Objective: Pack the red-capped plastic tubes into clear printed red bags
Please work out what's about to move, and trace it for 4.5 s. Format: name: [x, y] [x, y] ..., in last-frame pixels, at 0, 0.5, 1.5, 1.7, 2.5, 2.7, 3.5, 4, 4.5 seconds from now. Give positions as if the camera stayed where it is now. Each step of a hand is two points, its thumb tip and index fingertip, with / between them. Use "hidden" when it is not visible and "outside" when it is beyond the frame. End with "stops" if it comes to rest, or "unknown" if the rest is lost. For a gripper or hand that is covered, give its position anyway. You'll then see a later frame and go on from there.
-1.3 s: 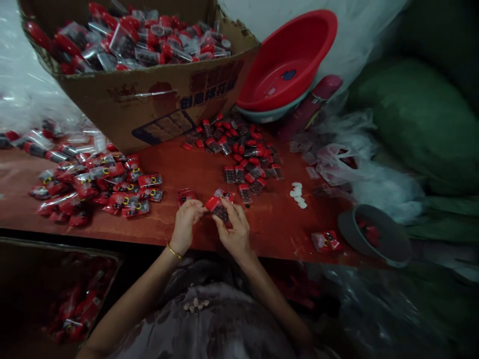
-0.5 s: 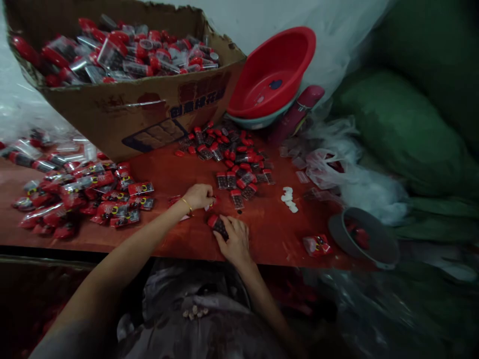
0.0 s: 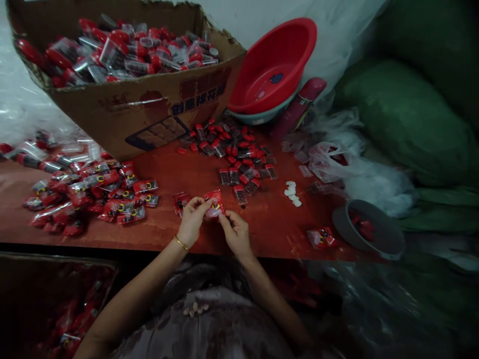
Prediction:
red-capped plastic tube: hidden hidden [225, 220] [224, 221] [223, 233] [222, 232] [217, 224] [209, 224] [195, 216]
clear printed red bag: [213, 204] [209, 209] [202, 211] [200, 210] [201, 214] [205, 217] [203, 214] [199, 215] [188, 208]
left hand: [215, 200]/[206, 204] [209, 204]/[205, 211] [198, 205]/[193, 213] [195, 204]/[192, 211] [198, 208]/[192, 216] [201, 210]/[196, 218] [211, 219]/[207, 215] [210, 218]/[208, 219] [193, 206]/[197, 205]
right hand: [220, 215]/[218, 218] [217, 218]/[215, 222] [223, 226]/[226, 213] [226, 228]/[229, 218] [227, 241]/[226, 225] [225, 240]/[225, 224] [218, 232]/[220, 217] [209, 232]/[209, 215] [201, 229]/[201, 208]

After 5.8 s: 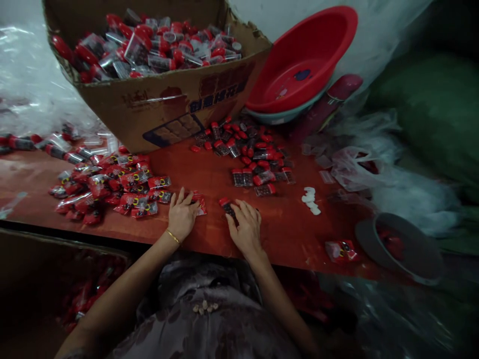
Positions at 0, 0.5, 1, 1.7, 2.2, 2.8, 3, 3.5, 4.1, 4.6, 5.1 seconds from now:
red-capped plastic tube: [228, 208] [230, 209] [230, 209] [231, 206] [227, 232] [218, 224] [217, 221] [218, 217] [216, 219] [204, 217] hidden
clear printed red bag: [198, 204] [210, 203] [209, 215] [205, 209] [210, 214] [206, 209] [208, 207] [213, 204] [206, 209] [197, 209] hidden
left hand: [199, 207]/[203, 204] [209, 205]/[212, 197] [212, 218]/[211, 217] [206, 201]/[206, 207] [213, 207]/[211, 213] [215, 214]/[218, 212] [209, 214]/[223, 214] [214, 217]/[220, 219] [219, 210]/[222, 209] [213, 215]/[220, 216] [92, 158]/[111, 157]
right hand: [229, 215]/[229, 205] [212, 210]/[208, 209] [215, 219]/[214, 231] [234, 212]/[231, 204] [228, 239]/[224, 236] [217, 230]/[215, 227] [219, 227]/[214, 234] [218, 226]/[213, 230] [215, 224]/[209, 216] [207, 223]/[215, 231] [238, 209]/[236, 209]

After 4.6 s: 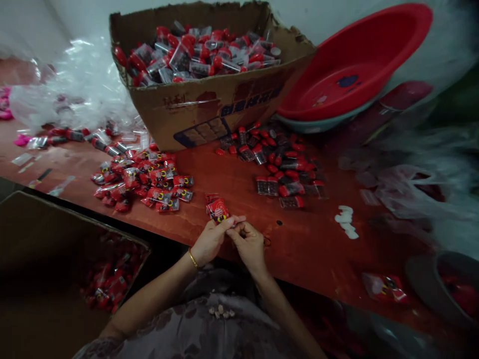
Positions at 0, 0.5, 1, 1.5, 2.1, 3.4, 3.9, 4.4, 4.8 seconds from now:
red-capped plastic tube: [262, 186] [262, 186] [258, 195] [257, 213] [264, 217] stops
clear printed red bag: hidden [216, 206] [221, 206] [221, 206] [220, 202] [236, 205] [231, 218] [228, 207] [230, 210]
left hand: [237, 220]/[243, 221] [130, 151]/[146, 152] [221, 215]/[224, 203] [220, 212]/[222, 203] [222, 206]/[223, 199] [238, 202]/[235, 191] [238, 218]/[235, 219] [231, 202]/[229, 205] [232, 203]/[231, 208]
right hand: [228, 227]/[235, 237] [260, 217]/[258, 218] [257, 205]/[256, 192] [243, 223]/[241, 216] [236, 227]/[233, 222] [241, 209]/[231, 213] [241, 217]/[239, 232] [253, 222]/[264, 210] [270, 225]/[266, 222]

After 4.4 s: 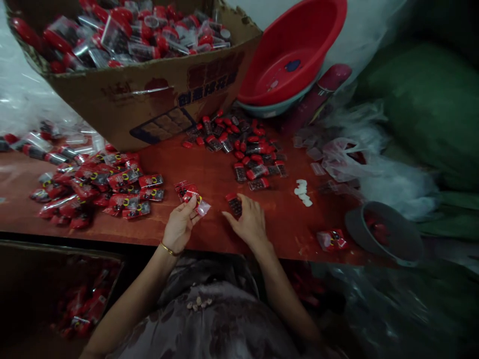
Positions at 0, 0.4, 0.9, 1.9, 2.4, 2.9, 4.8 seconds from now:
red-capped plastic tube: [234, 204] [233, 204] [221, 225] [210, 213] [208, 214] [211, 210] hidden
clear printed red bag: [197, 201] [200, 204] [204, 209] [198, 203] [195, 202] [204, 198] hidden
left hand: [198, 196]/[198, 199] [199, 197]/[201, 201] [206, 204]/[205, 206] [213, 212]/[216, 209] [207, 205]/[210, 201] [210, 204]/[218, 204] [103, 274]/[95, 277]
right hand: [225, 210]/[234, 196] [240, 210]/[237, 207] [232, 226]/[226, 226] [222, 218]/[214, 219] [218, 221]/[211, 217] [220, 217]/[211, 220] [211, 219]/[209, 228]

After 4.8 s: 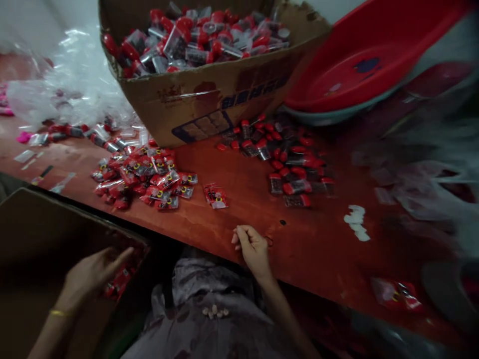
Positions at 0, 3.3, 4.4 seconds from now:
pile of bagged red tubes: [142, 177] [89, 177] [77, 193]
right hand: [238, 227]/[233, 236] [75, 204]/[90, 187] [83, 180]/[88, 168]

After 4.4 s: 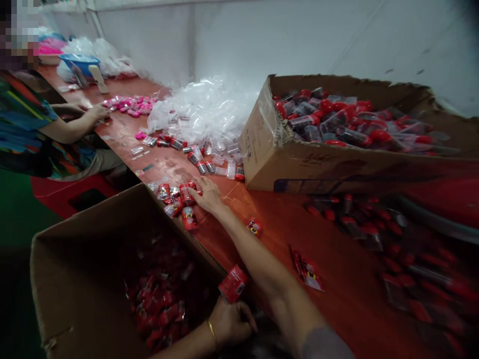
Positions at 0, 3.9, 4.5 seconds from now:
clear printed red bag: [311, 274] hidden [299, 274]
pile of loose red-capped tubes: [397, 254] [374, 241] [399, 270]
left hand: [247, 328]/[256, 331] [345, 292]/[340, 268] [291, 269]/[283, 246]
right hand: [187, 190]/[191, 180] [373, 211]/[385, 206] [378, 245]/[376, 233]

